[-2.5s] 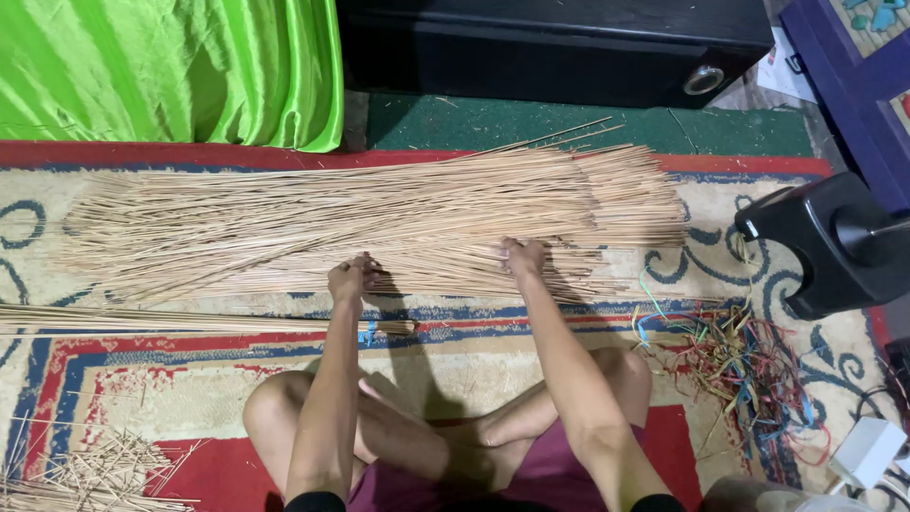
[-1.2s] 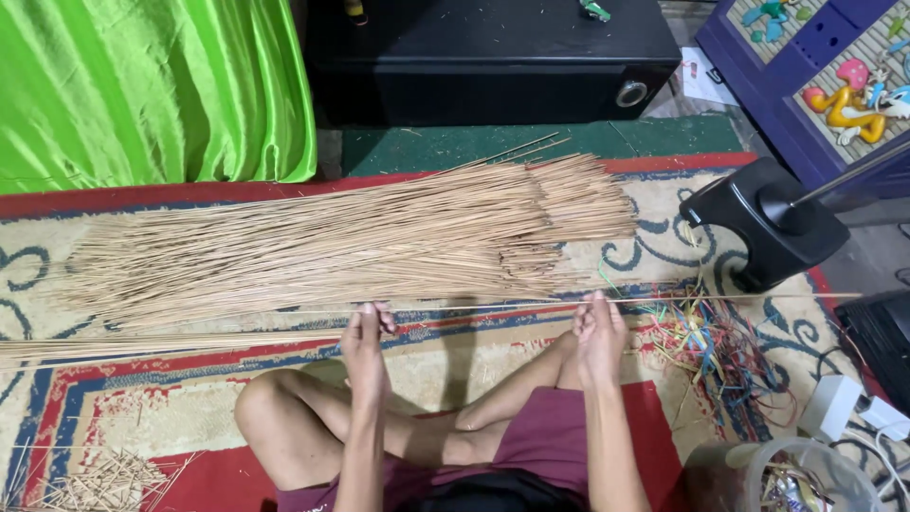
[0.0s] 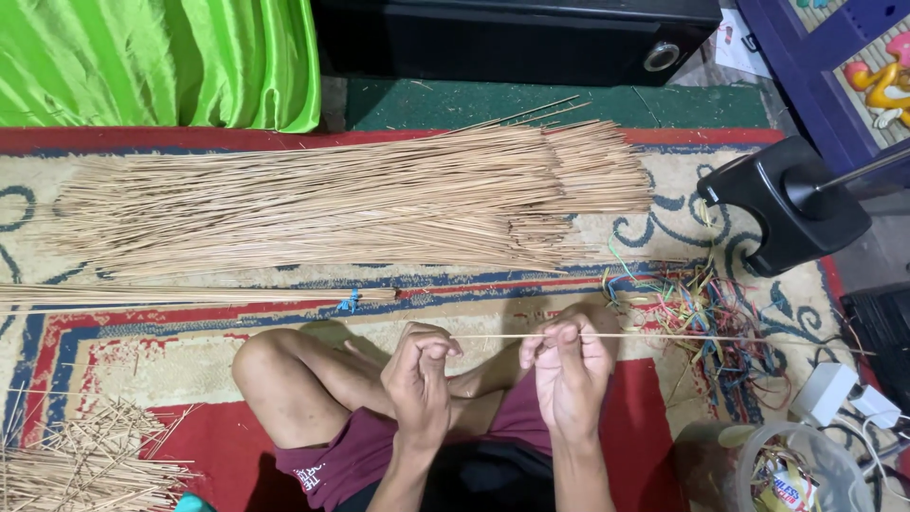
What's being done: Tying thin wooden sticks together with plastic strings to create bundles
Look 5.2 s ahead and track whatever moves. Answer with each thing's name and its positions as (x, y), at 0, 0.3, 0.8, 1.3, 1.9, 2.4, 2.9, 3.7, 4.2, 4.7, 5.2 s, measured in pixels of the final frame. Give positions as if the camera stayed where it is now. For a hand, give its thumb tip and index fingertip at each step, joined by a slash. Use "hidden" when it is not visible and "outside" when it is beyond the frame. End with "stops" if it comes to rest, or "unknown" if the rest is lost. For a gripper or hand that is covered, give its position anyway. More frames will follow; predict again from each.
long thin wooden stick: (633, 336) (671, 331) (660, 341) (584, 330) (611, 340) (654, 343) (631, 337) (605, 335) (587, 335) (582, 338) (578, 336)
left hand: (440, 343)/(454, 352) (446, 344)/(457, 346) (433, 338)/(446, 350) (432, 337)/(443, 340) (447, 335)/(460, 335) (467, 336)/(472, 336) (460, 339)/(473, 336) (452, 331)/(460, 328) (466, 337)/(474, 337) (466, 333)/(472, 334) (458, 335)/(472, 334)
right hand: (569, 329)/(553, 338) (548, 334)/(534, 342) (526, 337)/(514, 347) (517, 334)/(506, 345) (517, 337)/(500, 336) (528, 339)/(513, 339) (533, 337)/(514, 335) (531, 338)/(517, 330) (525, 337)/(509, 329) (532, 334)/(522, 325) (512, 342)/(510, 329)

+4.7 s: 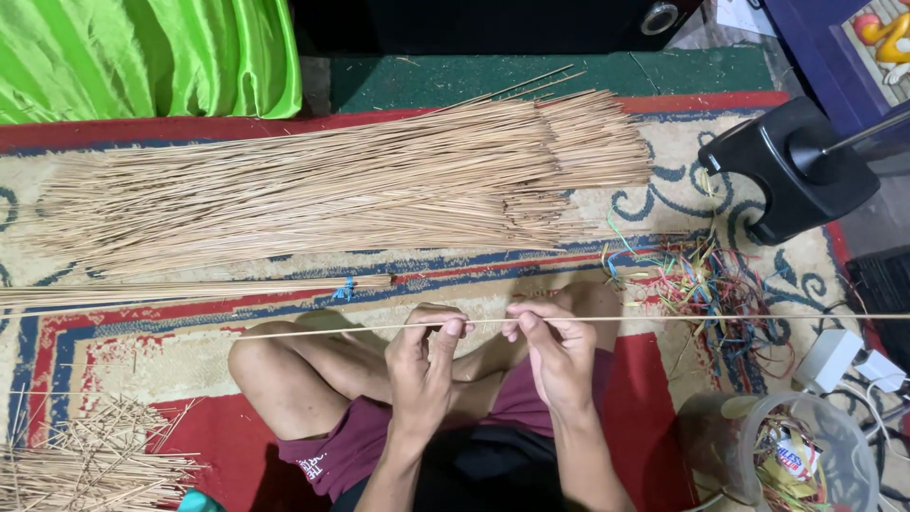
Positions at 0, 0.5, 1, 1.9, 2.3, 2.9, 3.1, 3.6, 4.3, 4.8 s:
long thin wooden stick: (576, 320) (571, 318) (560, 323) (530, 315) (556, 312) (538, 312) (536, 310) (516, 305) (516, 315) (520, 321)
right hand: (524, 318)/(514, 308) (505, 327)/(502, 313) (517, 334)/(506, 318) (514, 317)/(504, 314) (502, 318)/(491, 322) (505, 318)/(490, 311) (514, 319)/(495, 307) (506, 316)/(495, 301) (500, 321)/(497, 308) (508, 326)/(504, 322)

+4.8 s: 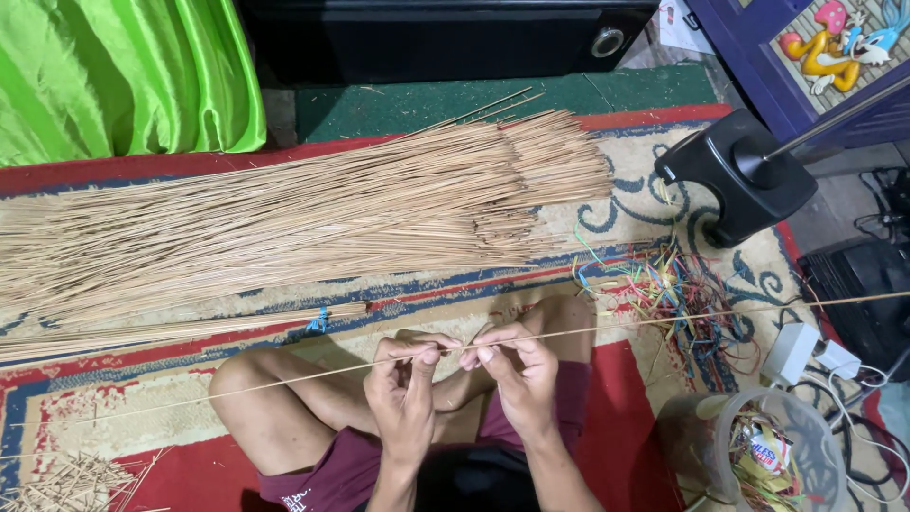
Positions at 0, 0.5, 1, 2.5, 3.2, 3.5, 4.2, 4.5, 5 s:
long thin wooden stick: (491, 343) (488, 355) (430, 342) (476, 342) (470, 349) (465, 354) (472, 351) stops
left hand: (434, 350)/(431, 355) (459, 362)/(463, 369) (416, 341)/(412, 347) (419, 350)/(418, 354) (428, 352)/(428, 359) (441, 357)/(437, 365) (433, 356)/(431, 359) (444, 358)/(442, 363) (427, 350)/(425, 355)
right hand: (480, 349)/(476, 344) (491, 337)/(503, 349) (460, 351)/(463, 329) (469, 348)/(465, 342) (488, 344)/(484, 347) (491, 343)/(494, 347) (487, 350)/(474, 347) (486, 344)/(485, 350) (500, 336)/(484, 343)

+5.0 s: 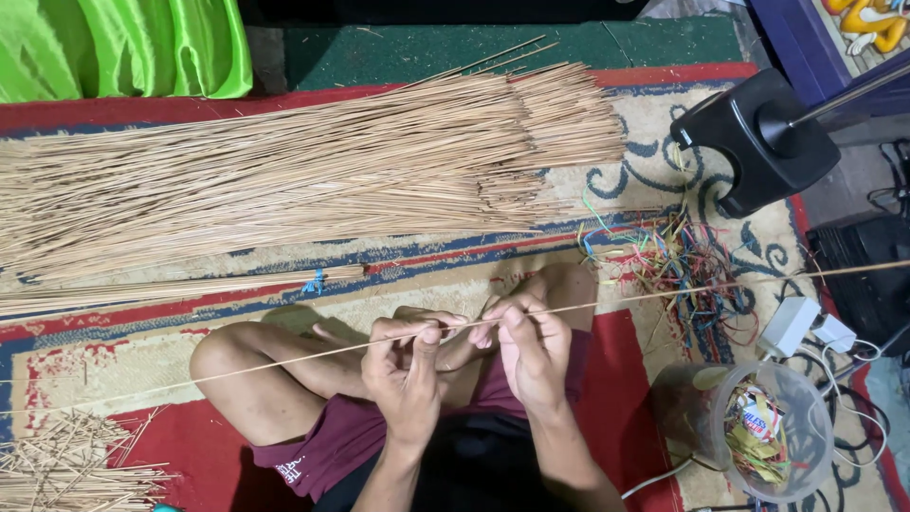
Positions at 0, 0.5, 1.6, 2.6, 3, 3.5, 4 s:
long thin wooden stick: (476, 324) (476, 327) (476, 328) (468, 334) (475, 340) (490, 336) (513, 335)
left hand: (432, 327)/(429, 332) (472, 328)/(427, 327) (441, 338)/(444, 335) (441, 344)/(454, 347) (441, 366)/(463, 348) (454, 347)/(454, 344) (450, 336)/(455, 335)
right hand: (508, 312)/(491, 318) (495, 330)/(483, 326) (481, 330)/(474, 320) (486, 331)/(479, 326) (491, 334)/(504, 343) (493, 338)/(498, 343) (484, 342)/(493, 354)

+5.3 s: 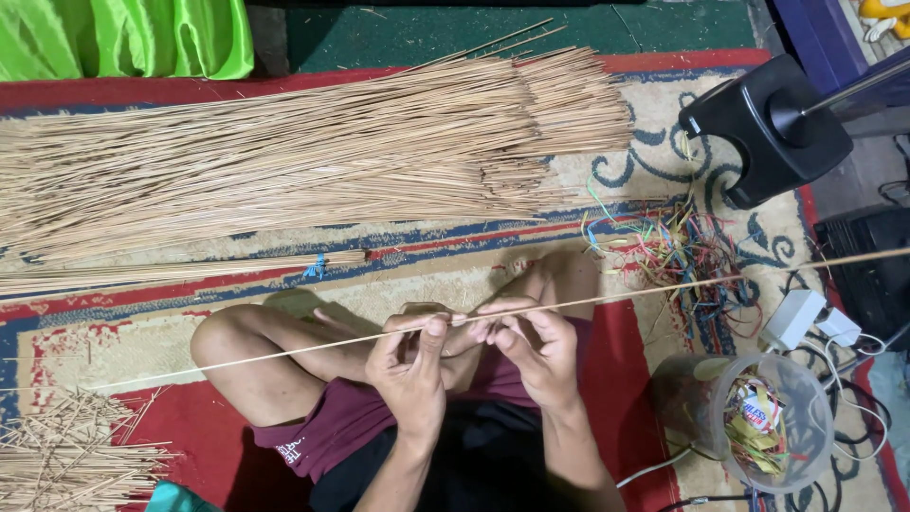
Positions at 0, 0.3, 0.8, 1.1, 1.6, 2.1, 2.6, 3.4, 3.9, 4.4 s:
long thin wooden stick: (495, 314) (497, 313) (506, 317) (459, 326) (475, 321) (476, 330) (491, 333) (488, 329) (492, 313) (494, 309)
left hand: (438, 318)/(442, 322) (452, 319)/(453, 321) (448, 321)/(449, 326) (448, 329)/(459, 330) (445, 333)/(446, 330) (445, 339)/(451, 335) (455, 352)/(470, 352) (461, 342)/(468, 337) (446, 326)/(450, 321) (443, 317)/(446, 313)
right hand: (501, 338)/(484, 311) (488, 319)/(479, 323) (489, 323)/(479, 327) (519, 318)/(492, 337) (473, 331)/(467, 335) (498, 328)/(492, 321) (506, 327)/(505, 329) (496, 319)/(488, 328) (491, 320)/(479, 320) (492, 315)/(478, 323)

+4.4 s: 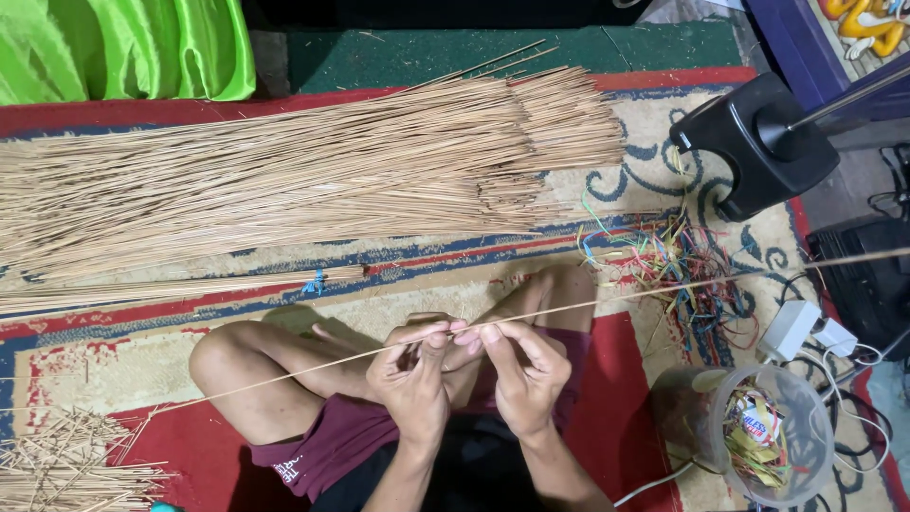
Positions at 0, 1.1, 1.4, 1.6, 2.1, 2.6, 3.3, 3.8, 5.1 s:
long thin wooden stick: (491, 321) (506, 314) (524, 307) (541, 302) (506, 311) (495, 326) (474, 325) (474, 323) (483, 319)
left hand: (441, 330)/(444, 325) (439, 326)/(441, 320) (447, 323)/(449, 321) (437, 323)/(435, 310) (446, 322)/(466, 307) (454, 329)/(469, 323) (438, 324)/(453, 323) (425, 321)/(441, 323) (446, 328)/(453, 319)
right hand: (489, 327)/(476, 335) (500, 333)/(499, 286) (512, 308)/(505, 307) (537, 302)/(530, 298) (531, 309)/(521, 307) (492, 326)/(480, 336) (500, 322)/(484, 330) (483, 329)/(472, 338) (489, 318)/(483, 323)

